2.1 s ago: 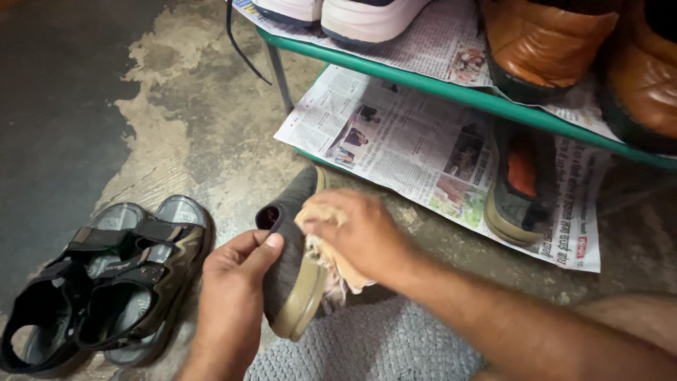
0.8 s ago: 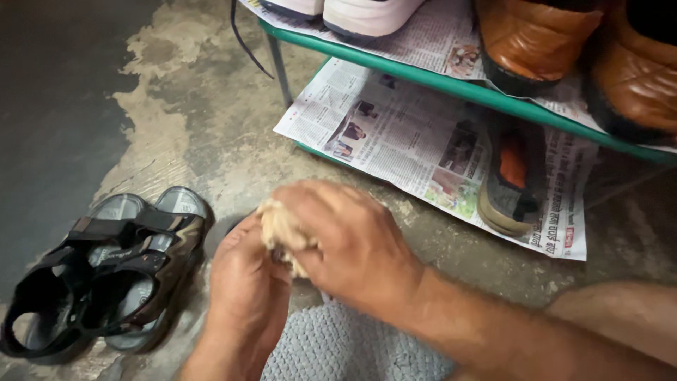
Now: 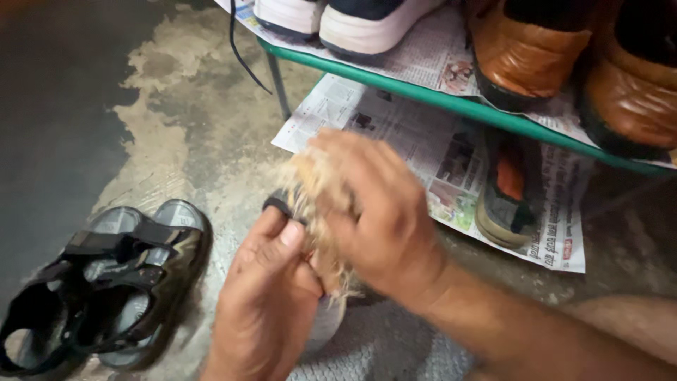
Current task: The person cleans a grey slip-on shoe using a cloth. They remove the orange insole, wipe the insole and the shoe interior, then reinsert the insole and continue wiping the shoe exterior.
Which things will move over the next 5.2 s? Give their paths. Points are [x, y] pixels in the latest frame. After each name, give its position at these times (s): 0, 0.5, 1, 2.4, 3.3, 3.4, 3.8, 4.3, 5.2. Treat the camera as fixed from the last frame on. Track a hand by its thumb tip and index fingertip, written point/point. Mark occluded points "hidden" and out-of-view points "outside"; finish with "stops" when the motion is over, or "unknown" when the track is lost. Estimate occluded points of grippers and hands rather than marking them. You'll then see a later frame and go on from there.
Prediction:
grey slip-on shoe with tan sole: [301, 249] [236, 185] [244, 197] [263, 248] [274, 249] [274, 252] [288, 250] [285, 246] [288, 240]
crumpled beige cloth: [322, 212] [282, 268] [312, 221] [327, 239] [366, 242] stops
left hand: [289, 220]/[321, 181] [165, 180]/[210, 151] [211, 214]/[238, 171] [197, 217]/[217, 216] [260, 246]/[242, 224] [262, 251]/[246, 230] [273, 255]/[249, 244] [272, 253]/[239, 240] [274, 245]/[240, 238]
right hand: [317, 191]/[318, 141] [329, 260]/[294, 226] [303, 230]/[296, 167] [340, 230]/[321, 195] [290, 277]/[279, 264] [292, 277]/[285, 259] [321, 298]/[319, 270] [300, 280]/[303, 273] [294, 281]/[297, 277]

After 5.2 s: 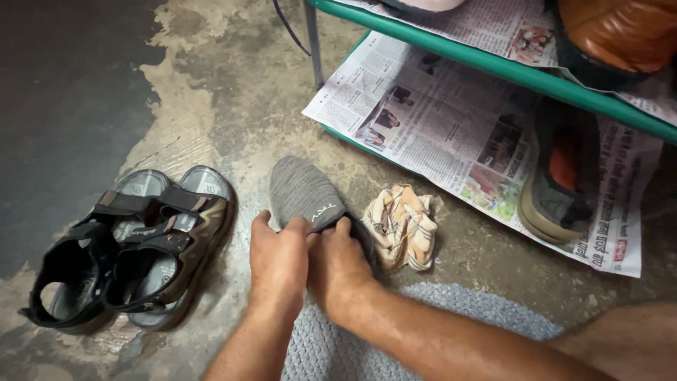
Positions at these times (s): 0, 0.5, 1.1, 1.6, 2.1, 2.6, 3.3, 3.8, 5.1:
grey slip-on shoe with tan sole: [315, 220] [318, 226] [318, 228] [320, 227] [339, 238] [327, 218] [257, 203] stops
crumpled beige cloth: [400, 226] [400, 226] [400, 226] [400, 226] [400, 226] [400, 226] [400, 226] [391, 216] [334, 237]
orange insole with beige underside: hidden hidden hidden [320, 245] [346, 250] [346, 216] [329, 267] [325, 270] [338, 281]
left hand: [301, 224]/[263, 214] [301, 223]/[272, 213] [296, 225]/[266, 219] [300, 230]/[277, 217] [305, 215]/[286, 209] [320, 246]/[293, 207] [300, 218]/[309, 197] [321, 242]/[321, 216] [335, 251]/[314, 221]
right hand: [317, 263]/[320, 259] [320, 247]/[327, 237] [333, 247]/[332, 248] [318, 249]/[328, 246] [325, 245]/[325, 249] [344, 189]/[338, 195] [339, 262]/[323, 263] [392, 245]/[380, 211] [351, 251]/[331, 238]

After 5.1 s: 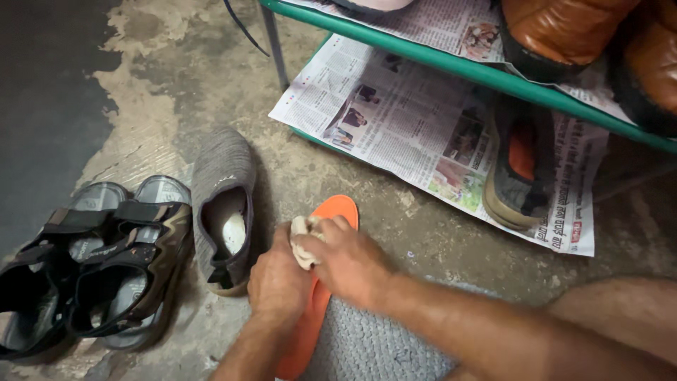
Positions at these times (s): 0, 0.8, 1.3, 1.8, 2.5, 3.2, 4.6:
crumpled beige cloth: [306, 240] [320, 227] [355, 204] [373, 187] [344, 261] [341, 277] [392, 226]
orange insole with beige underside: [315, 284] [321, 228] [335, 229] [339, 223] [341, 252] [354, 245] [348, 251]
left hand: [310, 254]/[288, 225] [288, 234]/[269, 188] [318, 262]/[312, 221] [327, 267]/[313, 238] [309, 266]/[312, 263] [311, 268]/[316, 270] [311, 266]/[313, 278]
right hand: [327, 253]/[305, 241] [333, 237]/[315, 216] [352, 224]/[348, 199] [381, 209]/[384, 192] [349, 272]/[317, 234] [335, 278]/[287, 254] [364, 247]/[339, 220]

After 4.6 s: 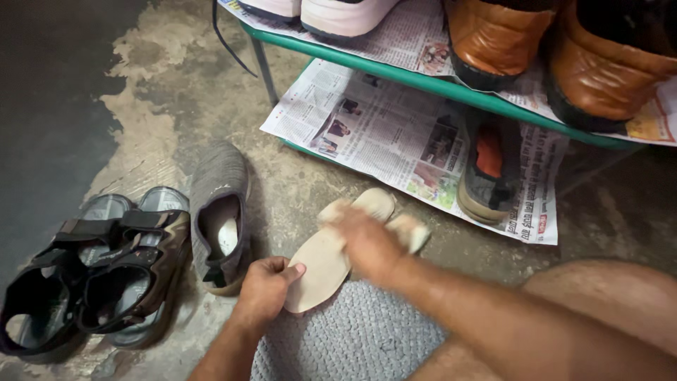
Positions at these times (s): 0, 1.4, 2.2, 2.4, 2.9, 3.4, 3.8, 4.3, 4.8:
grey slip-on shoe with tan sole: [221, 217] [221, 217] [221, 217] [221, 217] [221, 217] [221, 217] [221, 217] [224, 226] [261, 119]
crumpled beige cloth: [365, 222] [314, 240] [345, 215] [347, 238] [395, 204] [402, 251] [402, 251] [379, 279] [304, 306]
orange insole with beige underside: [334, 251] [334, 249] [344, 256] [345, 251] [342, 249] [332, 283] [314, 217] [316, 251] [316, 251]
left hand: [301, 265]/[302, 277] [290, 256]/[289, 246] [307, 308]/[329, 264] [309, 306]/[323, 269] [309, 276]/[309, 258] [259, 251]/[281, 238] [217, 239]/[193, 222] [203, 251]/[190, 240] [186, 240]/[174, 208]
right hand: [346, 245]/[324, 222] [320, 252]/[297, 231] [349, 239]/[328, 213] [344, 260]/[317, 230] [389, 240]/[386, 220] [308, 299]/[294, 237] [304, 248]/[317, 210] [382, 264]/[376, 246] [265, 215]/[296, 199]

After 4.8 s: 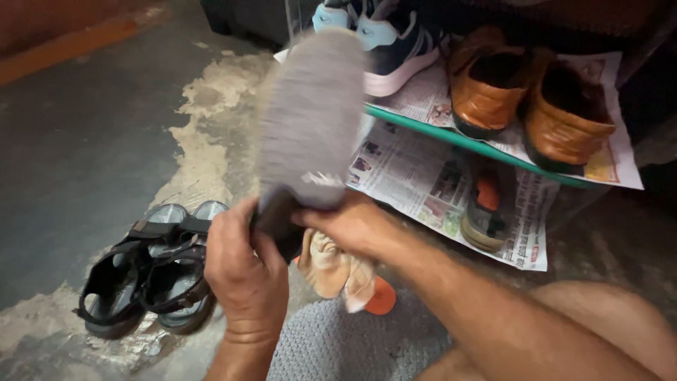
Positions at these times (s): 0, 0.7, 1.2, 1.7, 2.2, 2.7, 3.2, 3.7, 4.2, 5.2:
grey slip-on shoe with tan sole: [307, 148] [324, 241] [327, 242] [331, 240] [298, 191] [286, 245] [285, 244] [284, 239] [289, 235] [293, 218]
crumpled beige cloth: [336, 267] hidden hidden hidden [363, 273] [304, 292] [329, 254] hidden hidden [280, 240]
left hand: [256, 225]/[253, 202] [312, 178]/[239, 111] [293, 195]/[274, 156] [304, 209]/[284, 200] [287, 243]/[277, 255] [292, 279]/[269, 268] [275, 278]/[262, 250] [266, 270]/[250, 246] [276, 276]/[269, 248] [311, 279]/[263, 253]
right hand: [304, 216]/[323, 209] [313, 172]/[310, 141] [341, 173]/[335, 162] [350, 205]/[340, 186] [339, 232]/[352, 222] [299, 258]/[297, 254] [286, 269]/[288, 268] [285, 266]/[279, 259] [289, 258]/[290, 258] [297, 251]/[289, 256]

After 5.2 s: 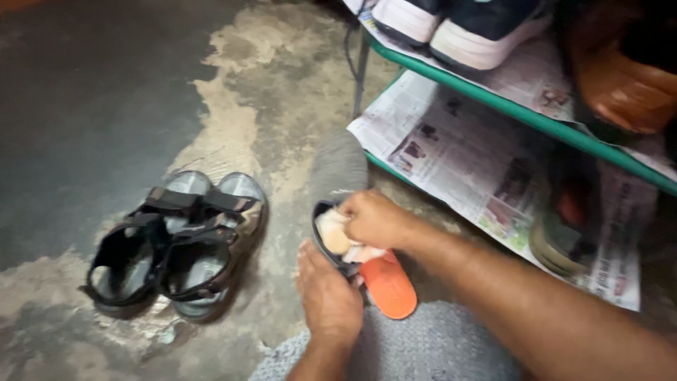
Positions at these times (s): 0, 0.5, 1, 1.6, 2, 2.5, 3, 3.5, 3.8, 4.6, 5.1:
grey slip-on shoe with tan sole: [338, 203] [346, 210] [347, 209] [413, 291] [436, 270] [464, 244] [363, 250] [341, 231] [342, 239] [349, 222] [346, 246]
crumpled beige cloth: [341, 235] [358, 255] [410, 267] [446, 271] [479, 259] [495, 284] [358, 316] [330, 250] [355, 222] [337, 238] [360, 233]
left hand: [355, 277]/[303, 241] [363, 277]/[316, 239] [365, 275]/[342, 232] [424, 243]/[437, 242] [440, 245]/[456, 242] [422, 224]/[435, 246] [322, 243]/[323, 267] [311, 243]/[305, 252] [317, 231]/[307, 250] [322, 241]/[313, 250] [337, 250]/[323, 252]
right hand: [345, 245]/[334, 248] [337, 260]/[340, 260] [409, 231]/[398, 246] [438, 215]/[431, 217] [486, 296]/[480, 273] [503, 332]/[492, 296] [361, 327]/[358, 311] [337, 265]/[335, 253] [345, 236]/[347, 221] [340, 255]/[343, 247] [355, 240]/[358, 230]

